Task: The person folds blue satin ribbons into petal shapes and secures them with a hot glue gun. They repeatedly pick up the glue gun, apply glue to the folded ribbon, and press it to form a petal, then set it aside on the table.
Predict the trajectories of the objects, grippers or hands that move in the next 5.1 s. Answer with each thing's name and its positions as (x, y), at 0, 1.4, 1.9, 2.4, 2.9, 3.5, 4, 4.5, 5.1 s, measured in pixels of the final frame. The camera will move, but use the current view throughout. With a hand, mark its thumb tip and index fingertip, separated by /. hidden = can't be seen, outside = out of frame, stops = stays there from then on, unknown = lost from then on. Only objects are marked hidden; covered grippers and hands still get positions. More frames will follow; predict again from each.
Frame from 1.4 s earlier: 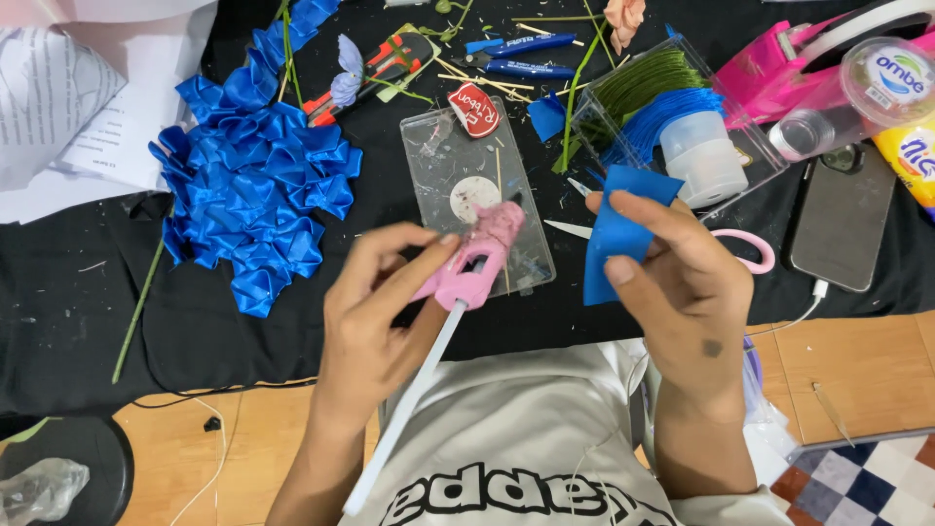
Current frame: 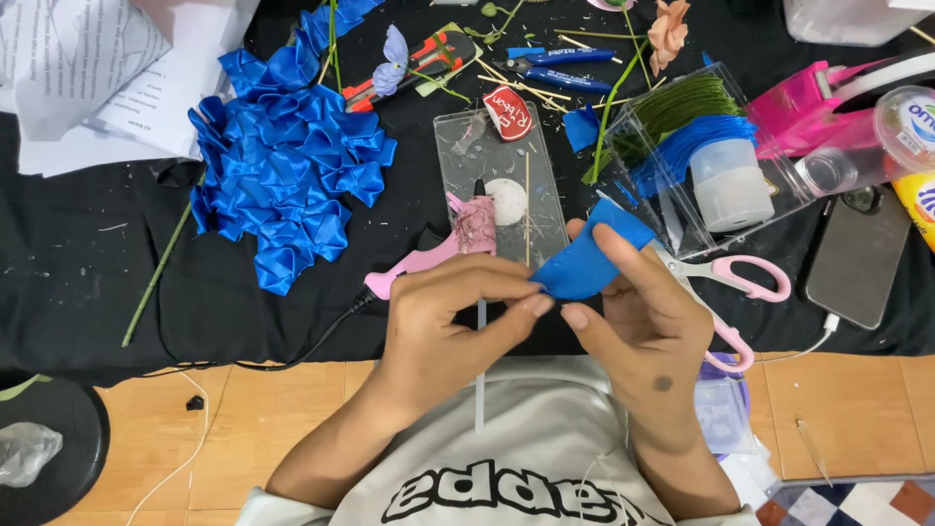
blue satin ribbon piece: (590, 254) (604, 273) (587, 282) (607, 276) (543, 317) (564, 303) (563, 293) (561, 304) (591, 305)
left hand: (543, 299)/(537, 293) (562, 326)/(578, 312) (560, 322)/(544, 264) (563, 310)/(563, 301) (517, 281)/(533, 270) (550, 302)/(559, 237) (568, 309)/(575, 311) (565, 319)/(568, 320) (580, 355)/(588, 328)
right hand: (568, 309)/(605, 234) (581, 314)/(594, 259) (571, 324)/(579, 272) (582, 326)/(616, 264) (578, 333)/(573, 326) (584, 313)/(622, 300) (591, 311)/(619, 298) (587, 337)/(595, 332) (604, 313)/(645, 247)

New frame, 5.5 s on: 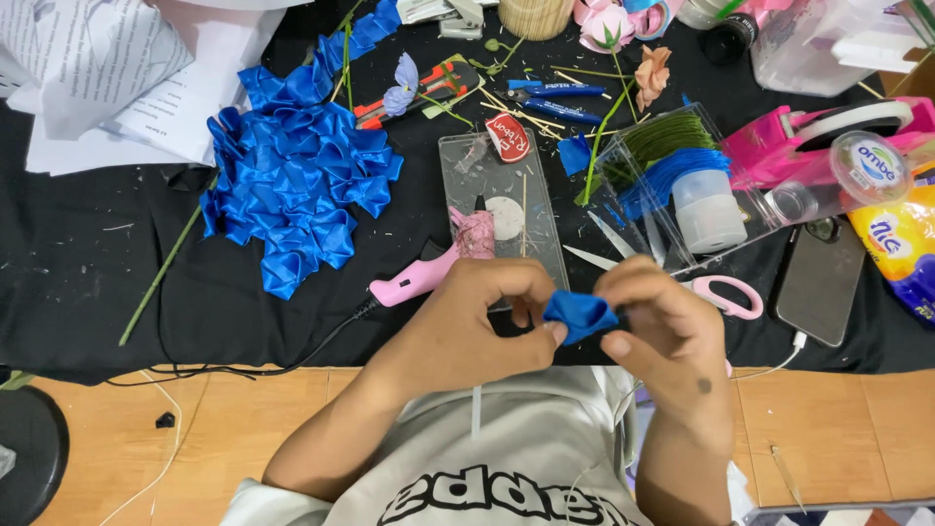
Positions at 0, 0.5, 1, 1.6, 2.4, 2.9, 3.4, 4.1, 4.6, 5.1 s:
blue satin ribbon piece: (580, 314) (586, 291) (584, 309) (579, 307) (558, 293) (545, 280) (571, 299) (566, 292) (256, 178) hidden
left hand: (560, 335)/(555, 326) (561, 322)/(554, 325) (564, 334)/(568, 327) (567, 328)/(568, 324) (572, 316)/(571, 304) (554, 295)/(545, 308) (558, 290)/(574, 284) (539, 310)/(548, 284) (259, 188)/(261, 148) (103, 207)/(133, 203)
right hand: (602, 343)/(602, 304) (589, 329)/(594, 322) (584, 328)/(588, 328) (577, 322)/(583, 325) (563, 306)/(576, 298) (592, 294)/(599, 301) (587, 307)/(591, 311) (599, 300)/(601, 290) (680, 309)/(675, 341) (792, 327)/(764, 349)

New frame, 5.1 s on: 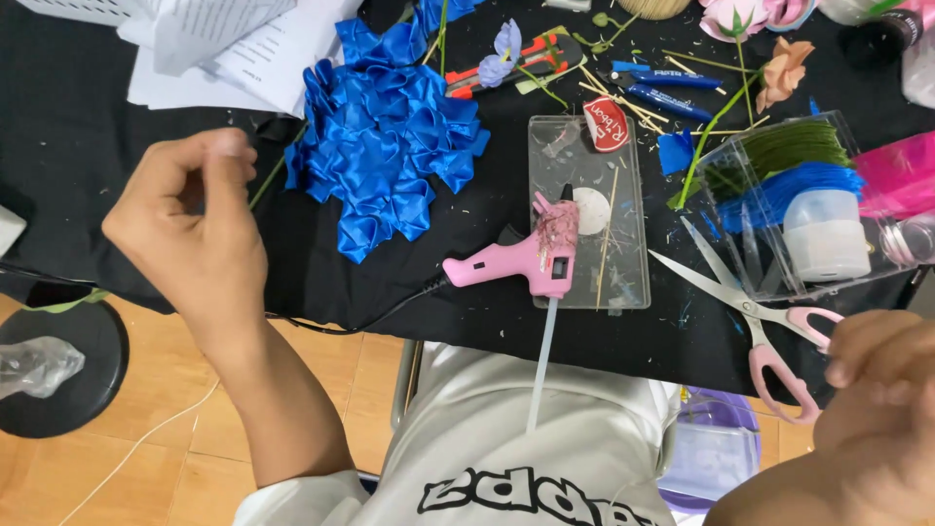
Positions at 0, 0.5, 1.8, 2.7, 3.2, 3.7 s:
blue satin ribbon piece: hidden hidden hidden (387, 214) (387, 214) (407, 258)
left hand: (219, 142)/(245, 142) (273, 192)/(277, 166) (496, 288)/(478, 179) (409, 350)/(486, 201) (415, 244)/(422, 199) (396, 248)/(417, 216)
right hand: outside/(887, 397) (887, 383)/(869, 378) (547, 254)/(546, 256) (528, 292)/(533, 229) (596, 232)/(588, 228) (818, 394)/(780, 334)

